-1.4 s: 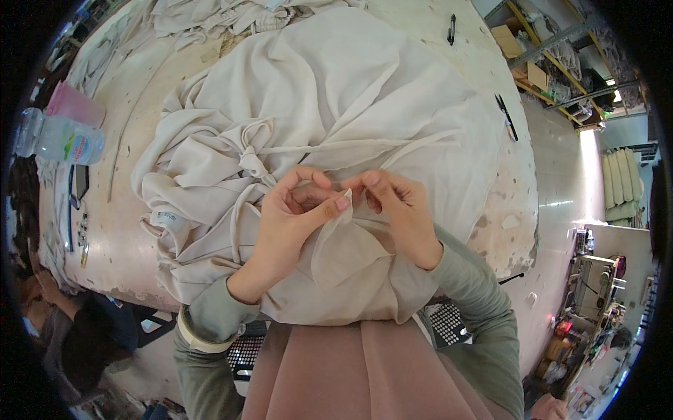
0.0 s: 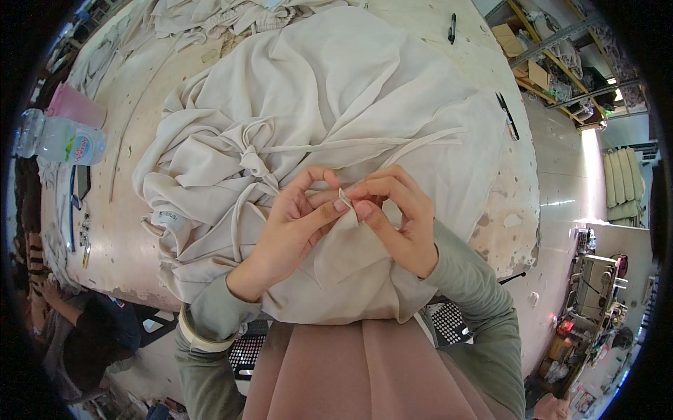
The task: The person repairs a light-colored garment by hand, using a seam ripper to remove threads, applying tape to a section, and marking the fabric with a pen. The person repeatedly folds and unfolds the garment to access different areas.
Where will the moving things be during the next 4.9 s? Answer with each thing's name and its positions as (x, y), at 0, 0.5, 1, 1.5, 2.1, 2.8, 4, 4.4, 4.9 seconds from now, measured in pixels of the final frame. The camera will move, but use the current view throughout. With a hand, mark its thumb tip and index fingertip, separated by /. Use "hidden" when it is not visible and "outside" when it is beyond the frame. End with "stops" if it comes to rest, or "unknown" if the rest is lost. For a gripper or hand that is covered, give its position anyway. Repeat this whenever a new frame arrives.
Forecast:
cream garment with ties: (321, 173) (321, 165) (320, 164) (323, 163) (300, 163) (317, 156) (346, 165) (340, 168) (350, 164)
left hand: (341, 199)/(337, 181) (332, 189)/(315, 166) (333, 204)/(329, 189) (346, 200)/(335, 167) (345, 205)/(346, 200) (337, 204)/(350, 174) (258, 250)/(244, 213) (322, 268)/(339, 231) (304, 178)/(303, 180)
right hand: (353, 209)/(355, 191) (346, 202)/(344, 181) (350, 209)/(347, 189) (370, 172)/(359, 165) (392, 174)/(391, 162) (351, 176)/(341, 174) (473, 97)/(459, 93) (389, 221)/(402, 220) (435, 258)/(436, 241)

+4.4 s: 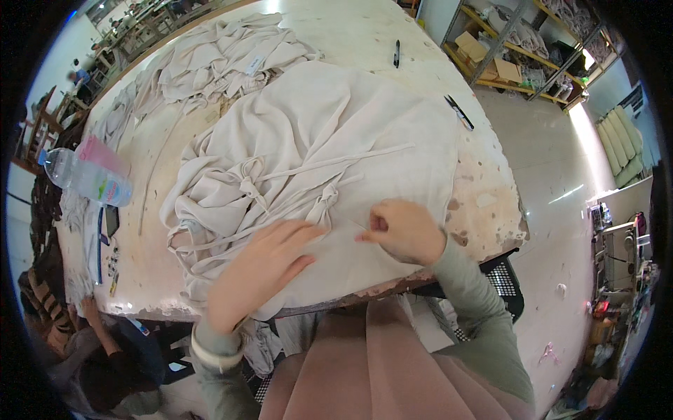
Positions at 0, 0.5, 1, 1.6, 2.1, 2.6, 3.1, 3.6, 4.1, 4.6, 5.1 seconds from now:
cream garment with ties: (310, 184) (298, 166) (271, 172) (292, 207) (295, 207) (295, 207) (295, 207) (295, 207) (291, 205) (293, 197) (315, 194)
masking tape roll: (216, 357) (216, 357) (216, 357) (216, 357) (265, 389) (303, 287) (311, 290) (304, 317) (248, 270) (245, 269) (243, 286)
left hand: (309, 264)/(318, 232) (272, 180)/(275, 184) (190, 154)/(194, 165) (271, 282)/(269, 282) (207, 233)/(207, 223) (347, 289)/(379, 271) (328, 325)/(332, 303) (343, 344)/(341, 340) (300, 280)/(303, 277) (305, 284)/(301, 284) (309, 296)/(298, 290)
right hand: (367, 227)/(381, 226) (392, 234)/(391, 222) (399, 219)/(396, 219) (404, 247)/(408, 246) (278, 382)/(271, 347) (312, 315)/(348, 243) (339, 317)/(335, 299) (374, 236)/(373, 221) (349, 258)/(349, 250) (312, 274)/(308, 269) (319, 284)/(315, 278)

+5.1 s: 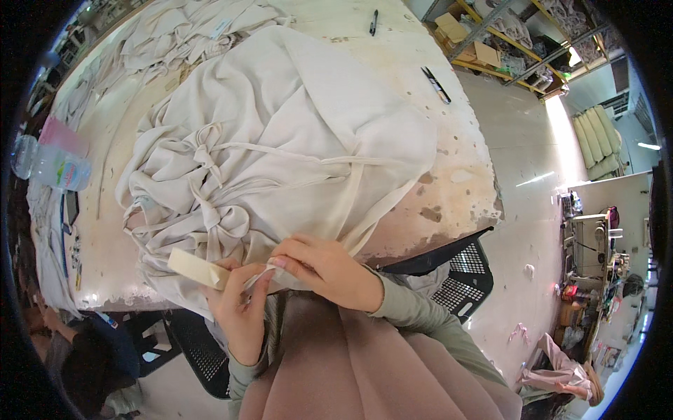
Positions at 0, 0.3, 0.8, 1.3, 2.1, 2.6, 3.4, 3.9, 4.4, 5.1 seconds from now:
cream garment with ties: (276, 163) (277, 161) (245, 184) (225, 167) (173, 168) (171, 179) (167, 213) (172, 216) (159, 248) (240, 227)
masking tape roll: (200, 269) (197, 266) (78, 344) (87, 317) (145, 217) (106, 254) (129, 291) (118, 318) (91, 339) (137, 292)
left hand: (271, 277)/(260, 270) (266, 277)/(257, 268) (87, 322)/(81, 314) (89, 238)/(88, 232) (204, 233)/(198, 230) (156, 251)/(150, 246) (156, 298)/(159, 295) (219, 332)/(207, 324) (102, 376)/(107, 375) (174, 292)/(174, 289)
right hand: (282, 264)/(277, 256) (280, 280)/(274, 263) (398, 208)/(390, 189) (397, 132)/(395, 129) (238, 215)/(225, 201) (240, 231)/(232, 219) (309, 196)/(310, 196) (277, 213)/(253, 205) (457, 78)/(440, 59) (410, 132)/(416, 143)

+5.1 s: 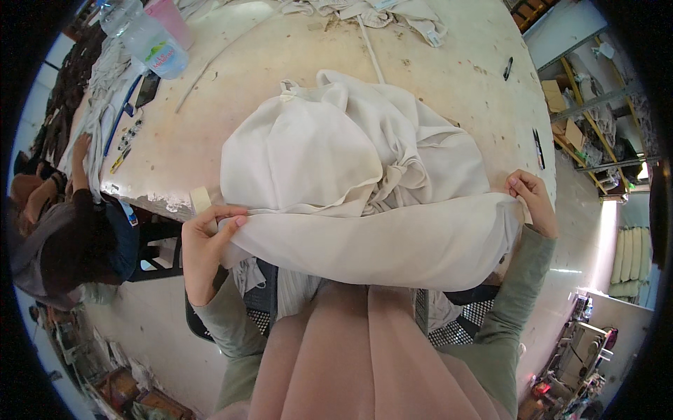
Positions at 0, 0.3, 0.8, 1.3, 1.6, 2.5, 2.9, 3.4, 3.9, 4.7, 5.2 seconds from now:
cream garment with ties: (357, 189) (364, 189) (377, 197) (369, 181) (351, 175) (357, 172) (358, 164) (358, 164) (358, 164) (358, 164) (414, 177)
masking tape roll: (202, 202) (231, 171) (322, 95) (231, 98) (251, 111) (302, 149) (332, 210) (364, 182) (265, 259) (271, 315) (271, 315)
small piece of masking tape: hidden hidden hidden hidden hidden hidden hidden hidden (400, 61) (596, 196) (608, 158)
left hand: (241, 219)/(241, 216) (220, 209)/(218, 209) (399, 158)/(402, 130) (250, 107)/(255, 121) (207, 102)/(210, 100) (340, 176)/(335, 169) (338, 248)/(308, 196) (364, 216)/(363, 183) (285, 290)/(288, 289) (210, 239)/(200, 202) (330, 246)/(331, 226)
right hand: (510, 179)/(510, 190) (493, 205)/(493, 193) (458, 191)/(451, 180) (459, 187)/(454, 186) (464, 173)/(458, 179) (472, 157)/(462, 159) (426, 192)/(420, 152) (394, 233)/(399, 224) (359, 62)/(380, 45) (566, 195)/(587, 196) (438, 231)/(441, 182)

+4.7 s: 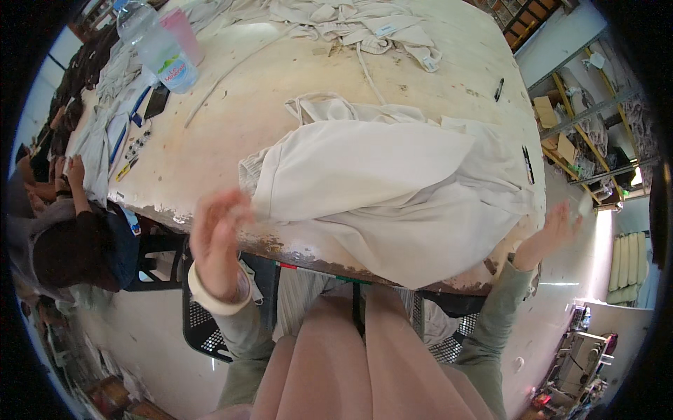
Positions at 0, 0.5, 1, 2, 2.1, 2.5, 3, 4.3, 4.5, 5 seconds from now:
cream garment with ties: (389, 189) (410, 195) (439, 142) (383, 166) (383, 166) (359, 175) (366, 167) (363, 158) stops
small piece of masking tape: (584, 205) (595, 169) (604, 121) (518, 219) (528, 221) (495, 199) (443, 168) (400, 215) (404, 214) hidden
left hand: (221, 248)/(213, 213) (332, 258)/(334, 240) (284, 8)/outside (380, 257)/(392, 239) (379, 259)/(392, 241) (377, 256)/(382, 232) (406, 258)/(409, 219) (384, 255)/(388, 241) (384, 259)/(387, 250) (376, 259)/(392, 233)
right hand: (554, 206)/(575, 205) (432, 242)/(434, 198) (591, 125)/(615, 87) (489, 277)/(519, 225) (496, 279)/(528, 226) (480, 186)/(511, 144) (443, 183)/(438, 171) (407, 218)/(416, 206) (415, 204)/(430, 190) (495, 101)/(502, 96)

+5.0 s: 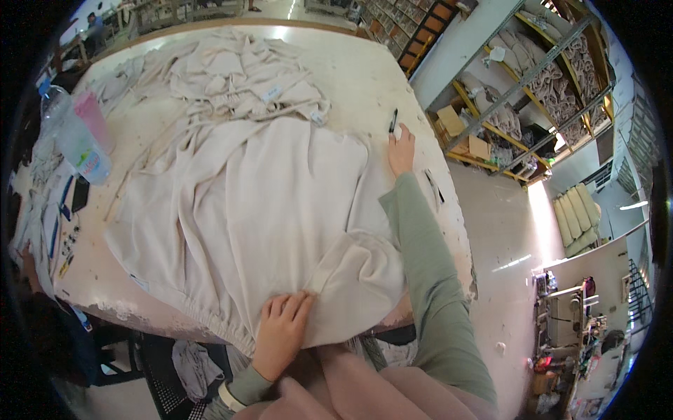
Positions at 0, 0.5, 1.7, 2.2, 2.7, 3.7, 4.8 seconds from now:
black pen: (393, 122) (392, 135) (341, 246) (353, 252) (361, 255) (355, 254) (353, 254)
left hand: (303, 320)/(309, 294) (320, 290)/(332, 270) (331, 319)/(328, 286) (324, 314)/(320, 293) (323, 314)/(321, 288) stops
right hand: (390, 134)/(396, 128) (401, 144)/(404, 139) (354, 213)/(331, 223) (324, 253)/(325, 254) (316, 263)/(331, 268) stops

